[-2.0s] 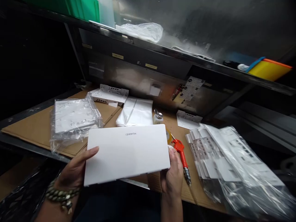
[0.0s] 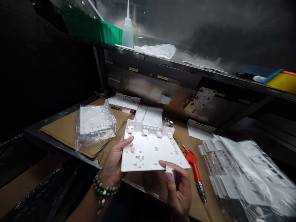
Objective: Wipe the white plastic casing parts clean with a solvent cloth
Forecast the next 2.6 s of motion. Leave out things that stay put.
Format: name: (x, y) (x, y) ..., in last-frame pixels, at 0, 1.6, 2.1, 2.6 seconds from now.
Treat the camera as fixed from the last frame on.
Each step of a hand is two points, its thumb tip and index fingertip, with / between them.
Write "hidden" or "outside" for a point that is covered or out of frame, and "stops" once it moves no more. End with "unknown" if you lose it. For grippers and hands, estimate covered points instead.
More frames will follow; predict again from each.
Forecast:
white plastic casing: (152, 149) hidden hidden (140, 161)
small white cloth: (170, 171) (174, 163) (179, 146) (176, 144)
right hand: (169, 175)/(168, 166) (177, 165)/(174, 159) (187, 150)/(184, 144) (177, 145)/(174, 141)

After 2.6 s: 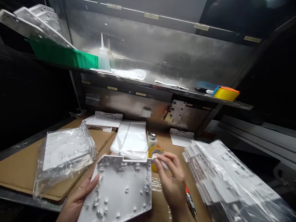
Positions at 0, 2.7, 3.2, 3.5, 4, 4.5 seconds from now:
white plastic casing: (121, 188) hidden hidden hidden (172, 188) (177, 189)

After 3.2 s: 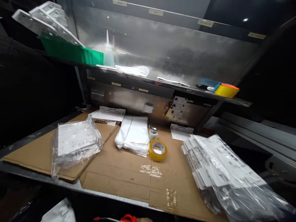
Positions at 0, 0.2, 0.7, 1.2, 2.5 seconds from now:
clear plastic bag: hidden hidden (137, 130) (136, 133) (155, 144)

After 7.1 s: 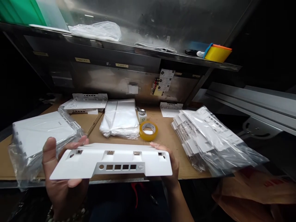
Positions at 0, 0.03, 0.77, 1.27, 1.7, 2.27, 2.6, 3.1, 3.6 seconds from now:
white plastic casing: (113, 162) (114, 161) (124, 163) (114, 159) (105, 156) (95, 153) (98, 152) (104, 152) (109, 151)
small white cloth: (148, 130) (148, 130) (148, 130) (148, 128) (151, 124) (124, 154) (113, 164) (111, 173) (107, 183)
left hand: (85, 177)/(56, 136) (85, 177)/(56, 136) (37, 186)/(66, 141) unknown
right hand: (156, 158)/(156, 148) (156, 158)/(156, 148) (157, 162)/(156, 152) (146, 130)/(146, 131) (147, 126)/(147, 122) (120, 153)/(118, 148) (116, 167)/(113, 159) (107, 172)/(106, 165) (101, 187)/(98, 180)

